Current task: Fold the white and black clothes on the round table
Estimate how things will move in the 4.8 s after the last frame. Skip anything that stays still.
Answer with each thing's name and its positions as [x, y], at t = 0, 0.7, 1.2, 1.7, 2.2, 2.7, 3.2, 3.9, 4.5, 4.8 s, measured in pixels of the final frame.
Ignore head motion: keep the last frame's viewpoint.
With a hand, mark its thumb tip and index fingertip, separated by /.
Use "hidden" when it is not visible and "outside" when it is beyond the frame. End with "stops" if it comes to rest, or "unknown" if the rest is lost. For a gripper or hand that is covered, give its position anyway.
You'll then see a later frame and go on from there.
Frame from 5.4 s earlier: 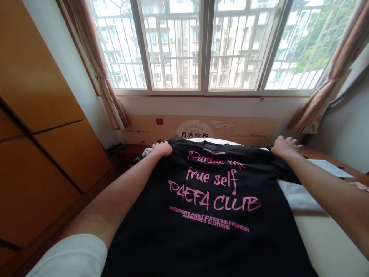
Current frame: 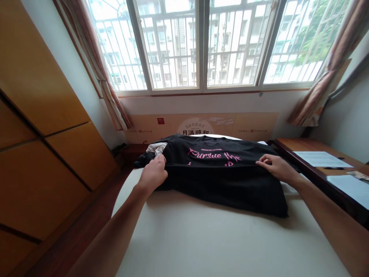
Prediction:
black T-shirt with pink lettering: [214, 175] hidden hidden [211, 199] stops

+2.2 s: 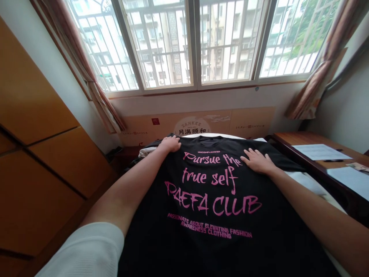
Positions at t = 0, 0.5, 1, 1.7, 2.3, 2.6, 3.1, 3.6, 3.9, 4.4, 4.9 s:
left hand: [181, 145]/[180, 140] [213, 152]/[205, 146] [204, 143]/[198, 141] [217, 147]/[209, 139] [206, 148]/[200, 143] [205, 147]/[199, 142] [205, 151]/[202, 149] [202, 153]/[199, 156] [204, 162]/[202, 164] [184, 170]/[192, 169] [175, 182]/[168, 169]
right hand: [241, 157]/[244, 151] [232, 154]/[233, 143] [216, 145]/[219, 142] [218, 142]/[222, 139] [225, 152]/[227, 144] [206, 206]/[202, 181] unknown

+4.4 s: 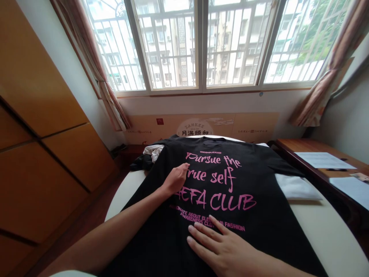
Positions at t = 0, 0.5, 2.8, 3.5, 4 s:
black T-shirt with pink lettering: [209, 203] [209, 203] [202, 205] [202, 206] [201, 202]
left hand: [186, 167]/[194, 166] [177, 178]/[171, 166] [186, 222]/[193, 186] [187, 219]/[194, 186] unknown
right hand: [204, 271]/[185, 242] [207, 275]/[186, 243] [201, 154]/[206, 143] [210, 168]/[210, 157] [232, 164]/[224, 154]

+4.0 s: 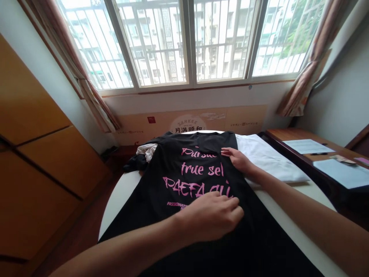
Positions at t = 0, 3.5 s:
right hand: [226, 156]/[218, 147] [197, 145]/[203, 138]

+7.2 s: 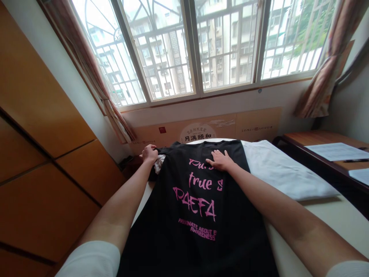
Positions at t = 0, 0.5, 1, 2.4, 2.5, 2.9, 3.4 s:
black T-shirt with pink lettering: [201, 209] [202, 210] [209, 210] [221, 217] [221, 217] [222, 215] [216, 211]
left hand: [157, 152]/[157, 148] [187, 129]/[186, 126] [220, 152]/[221, 154] [210, 146]/[206, 139] [212, 148]/[208, 143] [209, 153]/[204, 149] [198, 194]/[196, 184]
right hand: [206, 159]/[210, 152] [215, 145]/[212, 149] [218, 146]/[219, 154] [231, 145]/[234, 144] [232, 145]/[235, 145] [237, 145]/[240, 144] [213, 203]/[211, 196]

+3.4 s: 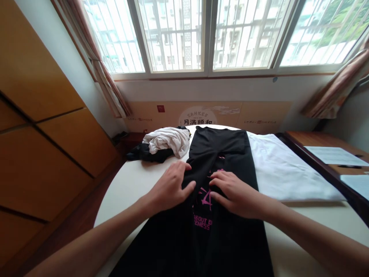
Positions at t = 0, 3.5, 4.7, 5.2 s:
black T-shirt with pink lettering: [212, 202] [213, 211] [211, 197] [208, 196]
left hand: [195, 182]/[192, 171] [191, 196]/[189, 209] [230, 139]/[229, 139] [177, 106]/[187, 111]
right hand: [210, 193]/[207, 185] outside unknown

